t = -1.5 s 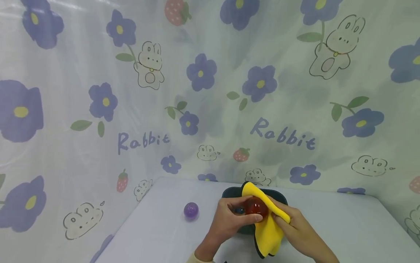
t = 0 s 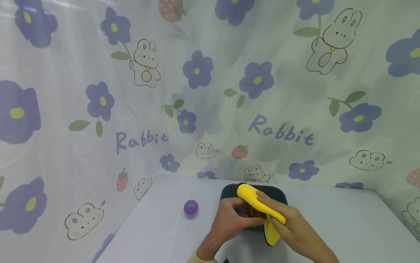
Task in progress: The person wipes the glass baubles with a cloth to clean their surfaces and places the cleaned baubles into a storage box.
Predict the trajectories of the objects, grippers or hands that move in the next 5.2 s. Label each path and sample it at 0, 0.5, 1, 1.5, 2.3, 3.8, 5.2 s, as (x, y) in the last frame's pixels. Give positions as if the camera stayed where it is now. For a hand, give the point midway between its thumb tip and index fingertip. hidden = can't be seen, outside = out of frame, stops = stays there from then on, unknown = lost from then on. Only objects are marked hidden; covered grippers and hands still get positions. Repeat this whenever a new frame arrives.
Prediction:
red glass bauble: (255, 212) (260, 213) (253, 206) (251, 202) (250, 206) (251, 203) (252, 210)
yellow cleaning cloth: (264, 209) (271, 215) (267, 217) (266, 216) (265, 209) (266, 216) (262, 208)
left hand: (255, 214) (258, 212) (251, 203) (246, 196) (249, 207) (248, 200) (253, 211)

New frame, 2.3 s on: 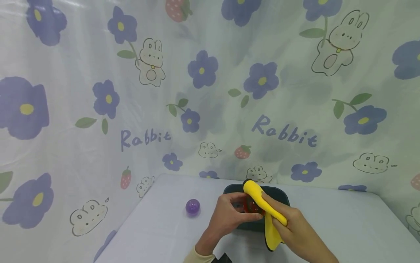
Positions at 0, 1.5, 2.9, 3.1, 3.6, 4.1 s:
red glass bauble: (253, 206) (254, 203) (255, 210) (257, 213) (260, 212) (258, 207)
yellow cleaning cloth: (268, 210) (268, 216) (265, 208) (265, 208) (273, 216) (272, 218)
left hand: (252, 207) (251, 200) (256, 211) (258, 214) (259, 212) (254, 205)

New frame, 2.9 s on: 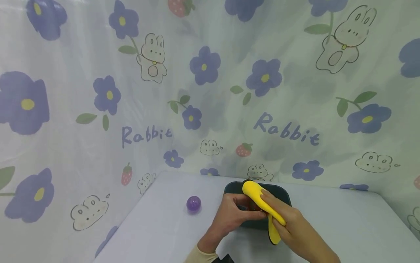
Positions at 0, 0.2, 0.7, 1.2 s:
yellow cleaning cloth: (266, 207) (267, 207) (275, 215) (273, 216)

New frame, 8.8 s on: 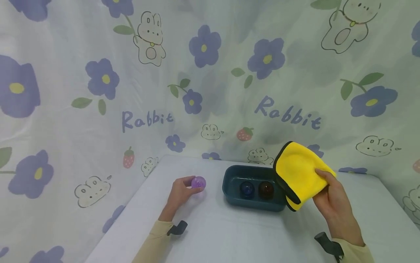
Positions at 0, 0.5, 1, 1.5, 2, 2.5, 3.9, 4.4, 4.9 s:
purple glass bauble: (199, 183) (208, 181) (224, 176) (243, 175) (255, 181) (255, 185) (258, 189) (258, 186) (256, 181)
yellow cleaning cloth: hidden hidden (293, 176) (289, 177) (278, 181) (264, 182) (265, 186) (272, 192) (269, 191)
left hand: (192, 184) (202, 181) (218, 177) (239, 176) (250, 182) (254, 187) (257, 194) (256, 187) (254, 180)

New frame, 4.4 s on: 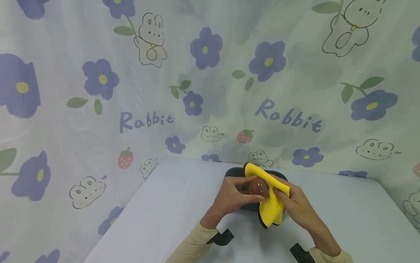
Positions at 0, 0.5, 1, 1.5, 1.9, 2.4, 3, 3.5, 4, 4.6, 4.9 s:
purple glass bauble: (258, 188) (256, 183) (254, 181) (254, 181) (253, 186) (258, 192) (258, 190) (257, 185) (254, 181) (254, 182) (254, 186)
yellow cleaning cloth: (272, 194) (269, 193) (268, 192) (268, 191) (263, 186) (266, 188) (272, 196) (269, 196) (268, 195) (267, 194) (266, 189)
left hand: (256, 189) (254, 183) (249, 177) (251, 182) (255, 190) (258, 199) (256, 191) (253, 184) (249, 177) (249, 187) (254, 188)

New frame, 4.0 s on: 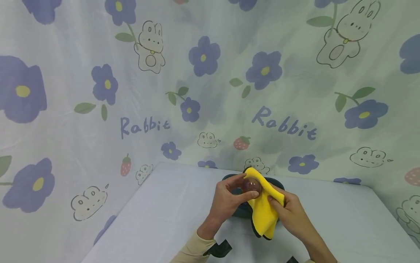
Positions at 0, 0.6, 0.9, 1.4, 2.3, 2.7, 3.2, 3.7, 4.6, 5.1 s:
purple glass bauble: (251, 188) (251, 189) (251, 193) (255, 201) (252, 189) (250, 187) (249, 189) (250, 191) (257, 202) (257, 197)
left hand: (247, 184) (247, 194) (251, 195) (256, 202) (249, 189) (246, 184) (246, 187) (250, 192) (256, 206) (255, 197)

